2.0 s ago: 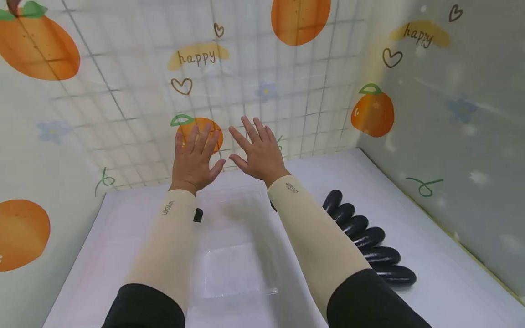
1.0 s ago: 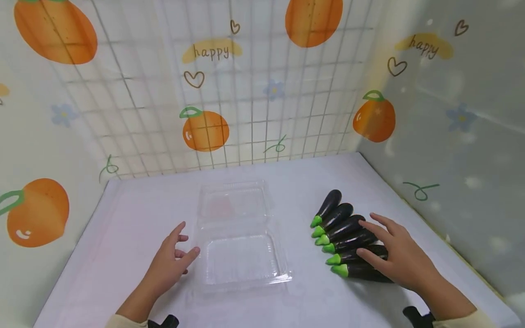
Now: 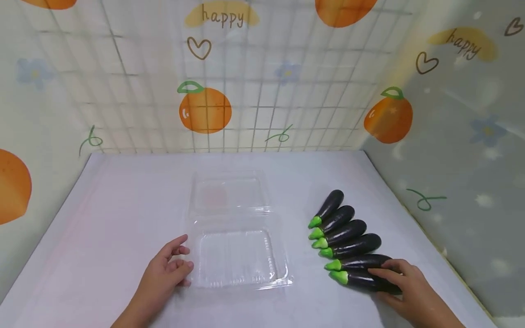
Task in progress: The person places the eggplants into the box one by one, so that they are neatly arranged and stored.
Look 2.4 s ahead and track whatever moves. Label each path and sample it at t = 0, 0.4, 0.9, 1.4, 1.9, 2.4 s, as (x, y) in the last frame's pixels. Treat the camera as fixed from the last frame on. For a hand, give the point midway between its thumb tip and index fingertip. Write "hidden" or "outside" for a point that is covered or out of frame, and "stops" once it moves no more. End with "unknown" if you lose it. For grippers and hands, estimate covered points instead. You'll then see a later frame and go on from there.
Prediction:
dark purple eggplant with green stem: (367, 280) (337, 261) (174, 193) (163, 196) (160, 203) (161, 210)
right hand: (385, 280) (377, 265) (317, 221) (276, 205) (255, 215) (253, 223)

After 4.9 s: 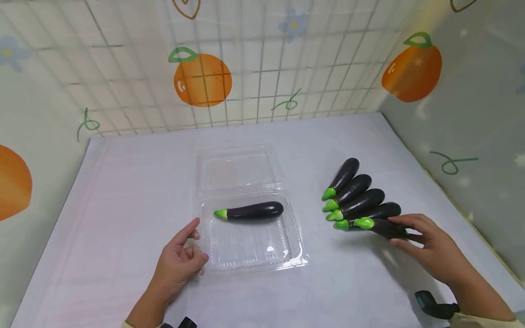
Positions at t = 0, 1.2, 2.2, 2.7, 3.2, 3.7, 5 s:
dark purple eggplant with green stem: (386, 228) (316, 202) (280, 198) (261, 203) (248, 213) (244, 224) (248, 231)
right hand: (398, 229) (333, 204) (302, 201) (284, 202) (274, 212) (270, 221) (275, 222)

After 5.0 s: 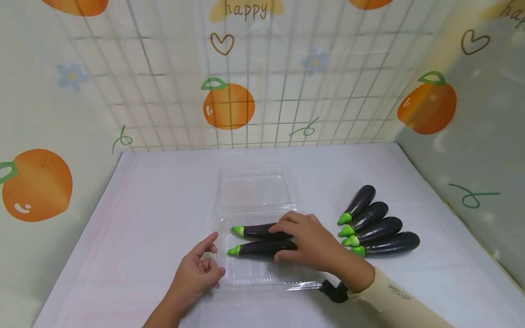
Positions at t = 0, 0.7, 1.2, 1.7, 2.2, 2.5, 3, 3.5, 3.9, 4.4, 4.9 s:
dark purple eggplant with green stem: (264, 248) (275, 251) stops
dark purple eggplant with green stem: (388, 245) (388, 245) (388, 245) (391, 246) (385, 232) (364, 216) (330, 206) (291, 216) (277, 236) (268, 251) (262, 261)
right hand: (290, 241) (383, 229) (406, 237) (403, 245) (393, 233) (377, 219) (343, 207) (308, 217) (294, 235) (286, 251) (284, 263)

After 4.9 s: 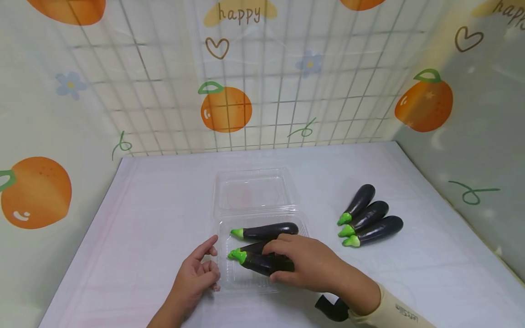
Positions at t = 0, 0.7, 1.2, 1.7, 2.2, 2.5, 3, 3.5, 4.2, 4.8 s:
right hand: (284, 264) (290, 266) (289, 262) (293, 253) (317, 238) (324, 237) (334, 238) (341, 236) (360, 227) (371, 225)

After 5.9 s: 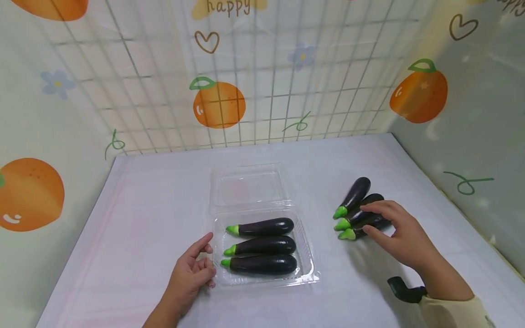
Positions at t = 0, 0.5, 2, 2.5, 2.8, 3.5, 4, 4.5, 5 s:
dark purple eggplant with green stem: (369, 226) (369, 226) (365, 224) (366, 226) (368, 225) (372, 220) (367, 216) (350, 211) (338, 206)
right hand: (374, 216) (376, 218) (379, 218) (383, 225) (384, 224) (383, 218) (378, 216) (362, 211) (354, 207)

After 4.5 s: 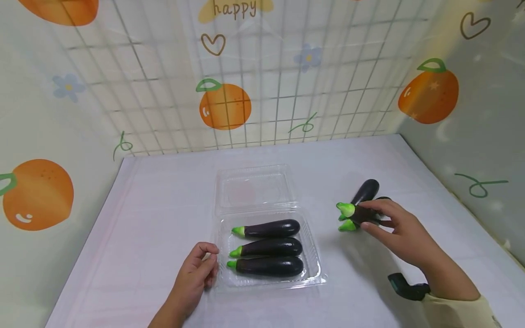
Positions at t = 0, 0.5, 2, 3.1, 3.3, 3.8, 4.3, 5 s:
dark purple eggplant with green stem: (363, 214) (353, 210) (316, 199) (293, 203) (289, 205) (283, 208) (275, 211) (262, 231)
right hand: (371, 213) (363, 209) (329, 197) (308, 202) (304, 203) (299, 205) (292, 209) (296, 204)

